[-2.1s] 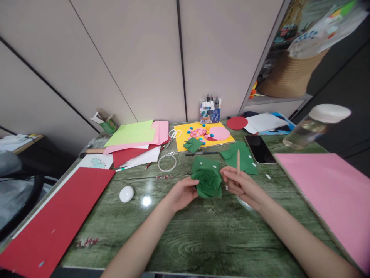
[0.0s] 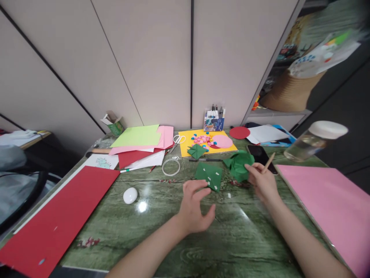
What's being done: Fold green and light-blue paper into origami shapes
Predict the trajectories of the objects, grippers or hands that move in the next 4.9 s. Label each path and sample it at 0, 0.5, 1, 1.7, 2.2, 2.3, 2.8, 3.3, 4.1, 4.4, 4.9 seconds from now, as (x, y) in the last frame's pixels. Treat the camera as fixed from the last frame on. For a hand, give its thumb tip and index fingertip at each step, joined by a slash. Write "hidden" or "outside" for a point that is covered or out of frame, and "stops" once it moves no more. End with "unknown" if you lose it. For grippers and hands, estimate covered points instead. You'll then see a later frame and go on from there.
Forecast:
green origami flower: (240, 164) (263, 145) stops
wooden stick: (267, 165) (271, 162) (244, 170) (243, 169) (236, 174) (236, 175) (229, 183) (266, 164) (277, 163) (279, 164) (285, 161)
creased green paper square: (209, 175) (209, 175) (209, 175) (217, 182) (218, 181) (219, 182) (219, 175) (237, 161) (245, 159) (247, 160) (252, 155)
left hand: (211, 207)/(210, 192) (211, 203)/(218, 191) (212, 202)/(213, 188) (206, 190)/(208, 183) (211, 202)/(216, 189) (210, 200)/(216, 187) (208, 194)/(207, 173) (196, 186)/(197, 182) (196, 181)/(196, 183) (198, 181)/(199, 181) (231, 194)/(236, 189)
right hand: (245, 165)/(252, 168) (252, 163)/(252, 160) (232, 175)/(231, 175) (234, 173)/(232, 173) (231, 177)/(230, 178) (232, 176)/(229, 175) (228, 183)/(228, 183) (246, 164)/(254, 168) (254, 161)/(264, 168) (256, 161)/(266, 168) (262, 159)/(271, 167)

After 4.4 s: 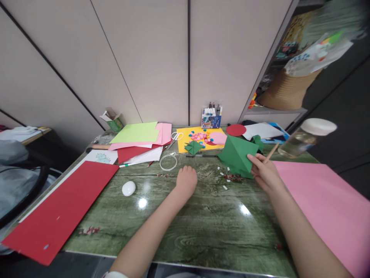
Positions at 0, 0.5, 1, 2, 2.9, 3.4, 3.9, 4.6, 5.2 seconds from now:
wooden stick: (268, 158) (275, 155) (277, 155) (279, 153) (284, 152) (270, 155) (258, 158) (255, 159) (253, 159)
creased green paper square: (239, 154) (245, 150) (248, 150) (238, 159) (257, 143) (247, 151) (238, 158) (239, 154) (239, 154)
small green origami leaf: (194, 148) (194, 148) (194, 148) (226, 141) hidden hidden hidden hidden hidden
left hand: (193, 175)/(195, 175) (224, 187)/(229, 182) (217, 166)/(223, 162) (227, 144)/(224, 142) (225, 157)/(226, 148) (224, 162)/(228, 153) (215, 166)/(220, 162) (198, 182)/(203, 179) (197, 184)/(202, 182)
right hand: (247, 156)/(257, 162) (254, 153)/(262, 161) (254, 152)/(260, 158) (265, 152)/(264, 153) (266, 152)/(269, 154) unknown

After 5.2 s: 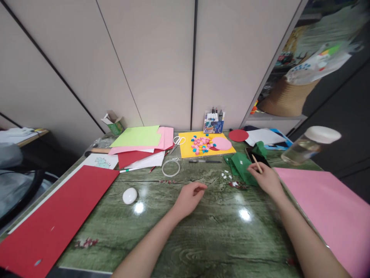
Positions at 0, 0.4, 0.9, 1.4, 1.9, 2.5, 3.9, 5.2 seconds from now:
wooden stick: (258, 166) (251, 172) (241, 175) (253, 164) (259, 169) (256, 171) stops
pink paper sheet: (165, 137) (165, 137) (165, 137) (165, 137) (165, 137) (165, 137) (162, 135) (155, 133)
left hand: (203, 192)/(208, 190) (205, 193)/(210, 191) (207, 194)/(211, 192) (205, 194)/(210, 192) (201, 192)/(206, 189) (191, 182)/(198, 180) (188, 183)/(194, 181) (189, 184)/(195, 182)
right hand: (248, 170)/(248, 169) (235, 170)/(232, 172) (233, 167)/(228, 168) (250, 170)/(250, 165) (260, 171)/(264, 163) (193, 164)/(192, 163) (162, 142)/(162, 139) (164, 130)/(163, 132)

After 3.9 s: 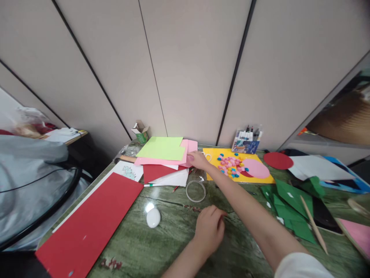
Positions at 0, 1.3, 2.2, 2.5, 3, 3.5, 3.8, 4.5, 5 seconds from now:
pink paper sheet: (188, 151) (182, 149) (227, 168) (244, 187) (243, 180) (247, 183) (250, 184) (270, 232) (255, 206)
left hand: (220, 219)/(227, 218) (220, 221)/(227, 220) (201, 191)/(184, 177) (205, 163)/(192, 151) (199, 163)/(193, 153) (198, 164)/(193, 155) (200, 166)/(199, 160) (256, 192)/(254, 189) (231, 175)/(224, 170)
right hand: (187, 159)/(187, 155) (192, 148)/(191, 149) (299, 154)/(292, 160) (327, 162)/(316, 163) (308, 171)/(298, 160) (312, 165)/(302, 166) (327, 167)/(309, 174) (252, 173)/(240, 174) (296, 163)/(259, 157)

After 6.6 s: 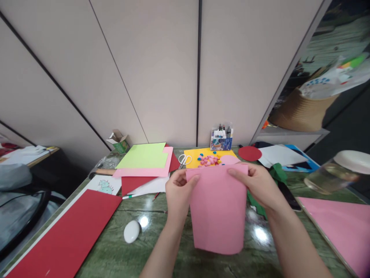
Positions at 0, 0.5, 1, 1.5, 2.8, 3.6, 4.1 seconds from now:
pink paper sheet: (218, 209) (217, 218) (218, 221) (218, 221) (217, 217) (214, 217) (213, 215)
right hand: (229, 171)/(228, 175) (231, 169)/(228, 175) (233, 169)/(232, 175) (233, 169)/(235, 177) (232, 167)/(236, 177) (236, 165)/(238, 172) (238, 168)/(240, 174)

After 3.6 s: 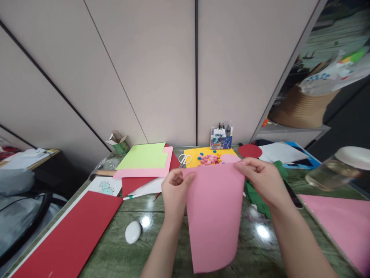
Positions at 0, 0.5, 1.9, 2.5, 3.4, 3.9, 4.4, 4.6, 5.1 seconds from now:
pink paper sheet: (214, 216) (213, 215) (223, 184) (223, 198) (169, 214) hidden hidden hidden hidden
pink paper sheet: (145, 173) (145, 173) (145, 173) (141, 174) (210, 208) (206, 204) stops
left hand: (193, 173)/(189, 174) (191, 175)/(185, 175) (186, 181)/(184, 174) (163, 177)/(165, 171) (229, 248)/(235, 237) (240, 254)/(233, 230) (231, 226)/(233, 229) (231, 224)/(234, 228) (239, 233)/(243, 233)

